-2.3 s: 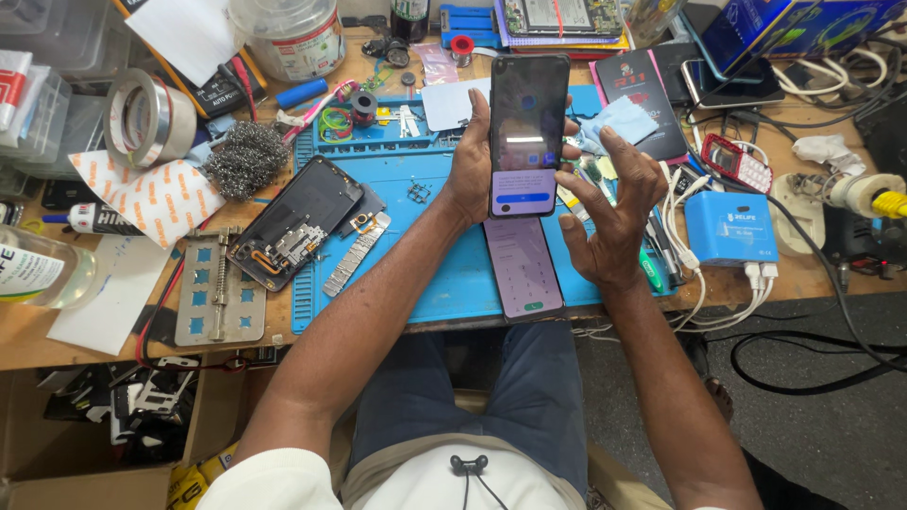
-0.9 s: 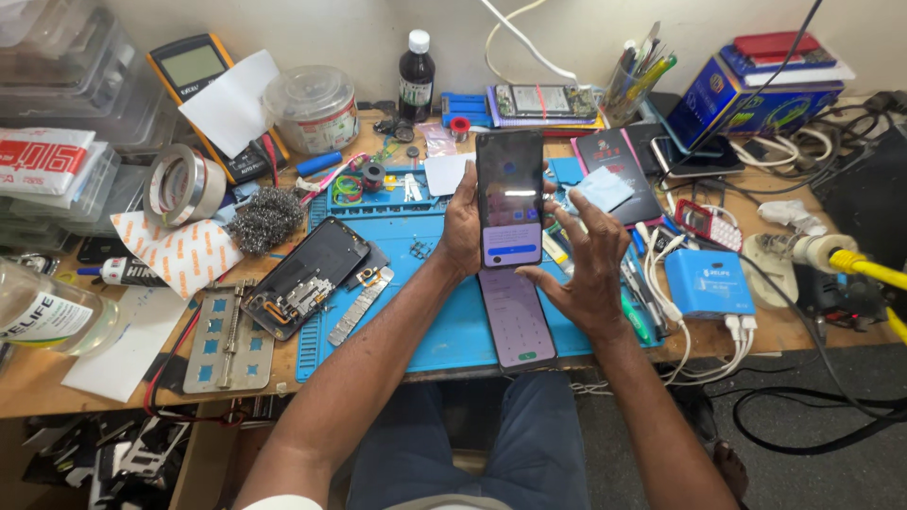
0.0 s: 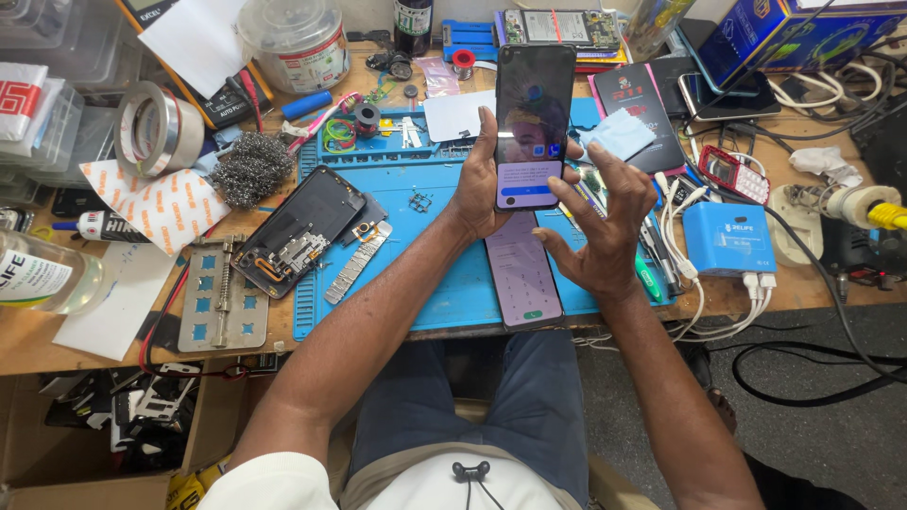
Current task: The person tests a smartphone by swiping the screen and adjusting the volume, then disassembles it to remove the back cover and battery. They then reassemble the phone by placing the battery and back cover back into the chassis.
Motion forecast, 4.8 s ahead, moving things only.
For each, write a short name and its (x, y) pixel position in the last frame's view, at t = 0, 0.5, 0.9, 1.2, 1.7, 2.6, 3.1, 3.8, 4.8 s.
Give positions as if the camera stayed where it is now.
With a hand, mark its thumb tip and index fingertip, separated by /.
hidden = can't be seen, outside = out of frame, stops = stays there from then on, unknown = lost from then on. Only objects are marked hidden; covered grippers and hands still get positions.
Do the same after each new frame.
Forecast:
smartphone with open back: (531, 127) (528, 119) (532, 119) (522, 111) (500, 125) (516, 104) (525, 134) stops
left hand: (477, 111)/(562, 129) (476, 108)/(558, 117) (479, 106)/(561, 117) (468, 95)/(551, 108) (442, 86)/(524, 83) (460, 92)/(545, 99) (475, 107)/(552, 122) (479, 113)/(551, 135) (474, 110)/(553, 125)
right hand: (529, 229)/(551, 180) (559, 187)/(596, 123) (541, 181)/(579, 118) (597, 143)/(611, 94) (586, 257)/(601, 214) (548, 260)/(594, 197) (577, 115)/(607, 58) (579, 148)/(568, 110) (731, 130)/(670, 69)

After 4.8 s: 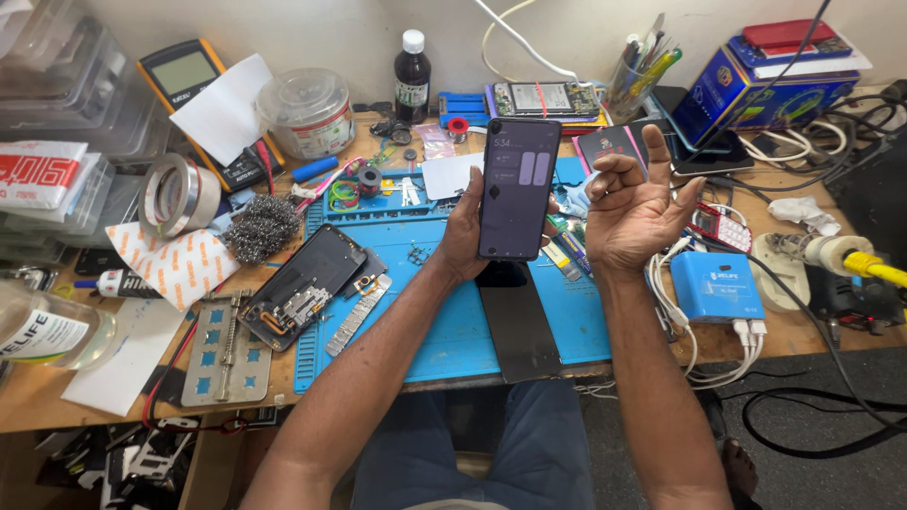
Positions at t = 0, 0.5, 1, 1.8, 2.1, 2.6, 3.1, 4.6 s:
smartphone with open back: (517, 190) (519, 188) (518, 186) (518, 185) (519, 187) (513, 188) (506, 171) (497, 176)
left hand: (470, 167)/(544, 179) (472, 166)/(544, 175) (470, 167)/(543, 176) (473, 168)/(540, 173) (473, 170)/(535, 174) (468, 166)/(524, 171) (458, 157)/(532, 162) (451, 161)/(517, 160)
right hand: (710, 181)/(649, 128) (705, 177)/(647, 128) (561, 197)/(577, 151) (551, 202)/(572, 152) (546, 201)/(557, 157) (511, 218)/(513, 176) (537, 217)/(563, 127) (528, 216)/(560, 131)

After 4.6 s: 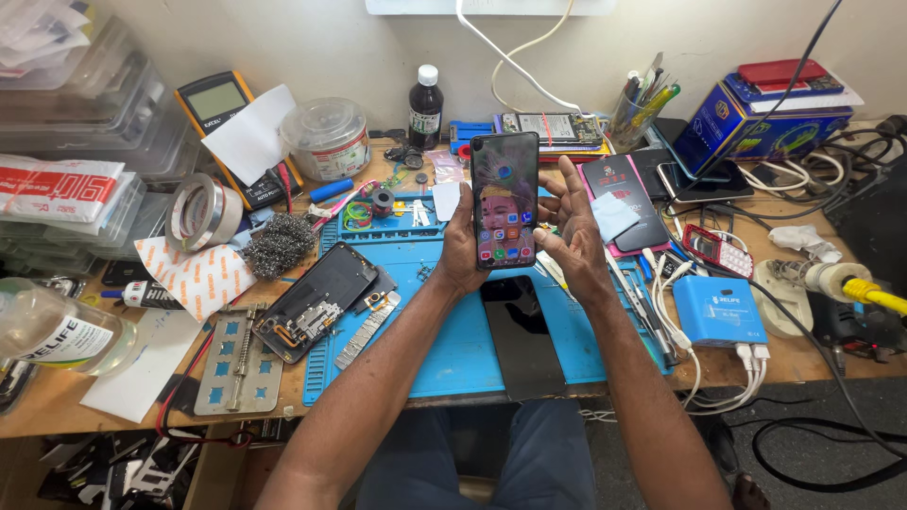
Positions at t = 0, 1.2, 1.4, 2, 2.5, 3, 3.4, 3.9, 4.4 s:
smartphone with open back: (505, 200) (499, 242) (498, 244) (493, 246) (492, 248) (491, 247) (491, 248) (485, 248) (481, 244)
left hand: (461, 184)/(525, 185) (517, 204)/(512, 190) (518, 206)/(512, 193) (519, 212)/(511, 199) (518, 213)/(509, 200) (516, 210)/(510, 200) (516, 210)/(509, 200) (513, 213)/(505, 198) (507, 208)/(498, 194)
right hand: (535, 237)/(566, 158) (538, 210)/(536, 199) (533, 214)/(532, 203) (530, 217)/(529, 208) (530, 218)/(527, 210) (529, 217)/(529, 209) (530, 216)/(530, 208) (529, 218)/(527, 210) (529, 220)/(520, 207)

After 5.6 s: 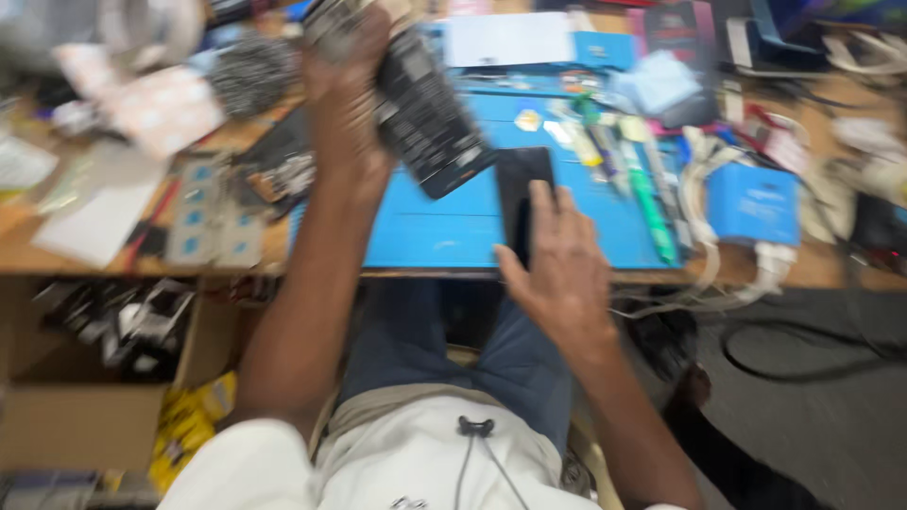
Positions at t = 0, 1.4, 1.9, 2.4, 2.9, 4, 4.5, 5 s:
smartphone with open back: (414, 102) (523, 201) (512, 212) (499, 220) stops
intact black smartphone: (526, 203) (634, 78) stops
black phone back cover: (276, 159) (276, 159) (276, 159) (276, 159) (276, 159) (276, 159) (276, 159) (296, 184)
silver and black shield plate: (283, 178) (283, 178) (321, 167) (282, 126) (419, 178) (290, 155) (286, 162) (282, 169)
left hand: (376, 35)/(345, 10) (493, 170)/(443, 123) (344, 187)/(319, 143) (266, 110)/(267, 108) (412, 138)/(418, 134) (294, 185)/(290, 173) (398, 84)/(395, 63) (352, 141)/(380, 112)
right hand: (492, 256)/(540, 182) (556, 249)/(570, 158) (551, 251)/(548, 170) (556, 217)/(576, 150) (479, 181)/(478, 141) (559, 197)/(569, 169) (600, 188)/(608, 168) (598, 188)/(605, 171)

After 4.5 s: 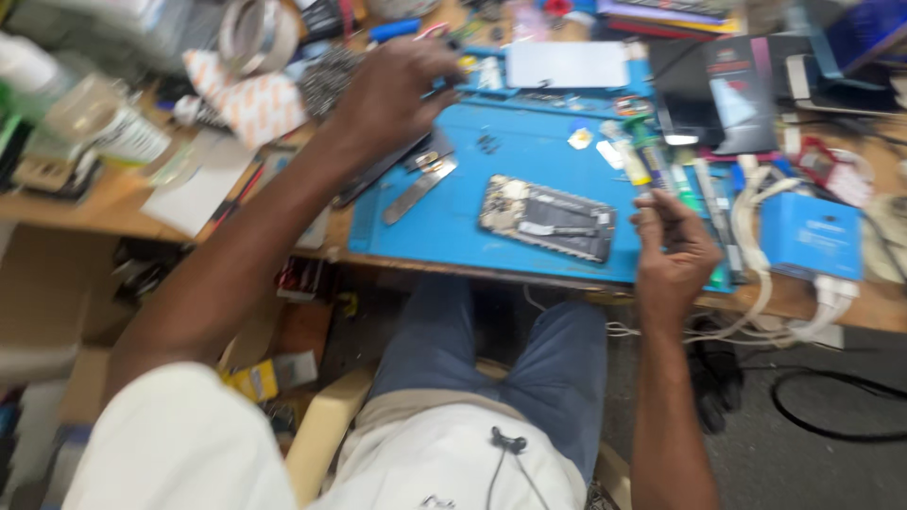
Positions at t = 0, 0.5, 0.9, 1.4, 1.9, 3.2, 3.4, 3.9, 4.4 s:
black phone back cover: (380, 167) (357, 178) (356, 173) (356, 159) (353, 150) stops
black motherboard cover with orange flex cable: (429, 152) (429, 152) (429, 152) (425, 149) (446, 123) (498, 189) (498, 195) stops
left hand: (458, 98)/(458, 78) (409, 148)/(437, 124) (409, 167)/(458, 129) (426, 146)/(459, 121) (463, 112)/(486, 102) (506, 188)/(504, 174) (509, 195)/(510, 176) stops
right hand: (644, 209)/(654, 191) (643, 209)/(652, 193) (639, 207)/(648, 189) (635, 203)/(645, 186) (608, 186)/(614, 166) (534, 180)/(534, 183) (532, 191)/(543, 192) (535, 201)/(544, 206) (536, 196)/(546, 202)

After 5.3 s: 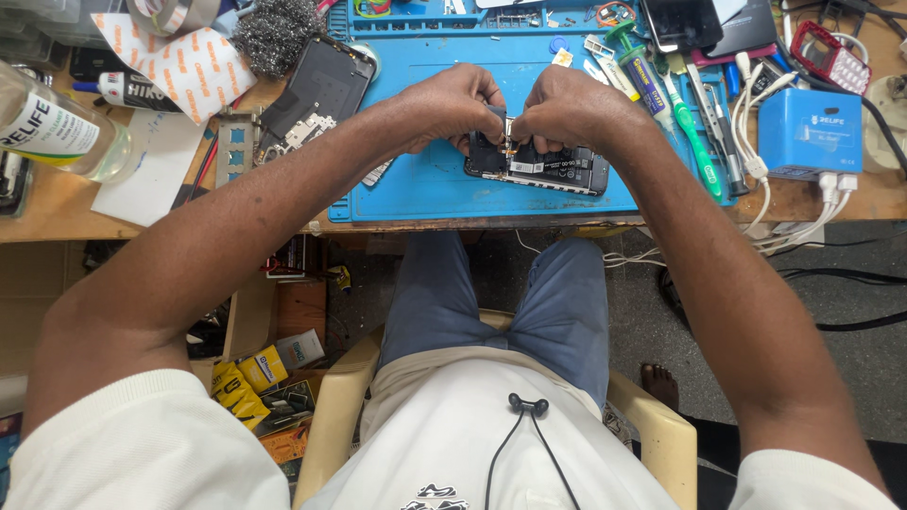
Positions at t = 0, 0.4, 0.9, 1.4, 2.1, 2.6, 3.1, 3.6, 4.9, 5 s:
black motherboard cover with orange flex cable: (488, 142) (488, 143) (418, 134) (433, 160) (440, 159) (441, 157) (471, 134) (506, 109) (510, 120) (511, 120)
left hand: (495, 135)/(496, 116) (498, 136)/(499, 116) (425, 132)/(416, 96) (440, 157)/(424, 125) (449, 154)/(434, 121) (451, 155)/(435, 124) (483, 135)/(481, 99) (512, 124)/(513, 90) (509, 123)/(517, 82) (512, 142)/(532, 89)
right hand: (521, 138)/(535, 144) (519, 138)/(539, 147) (558, 196)/(559, 115) (530, 147)/(496, 115) (557, 147)/(497, 125) (562, 144)/(540, 128) (562, 134)/(542, 111) (539, 111)/(540, 101) (540, 127)/(542, 76) (540, 129)/(544, 77)

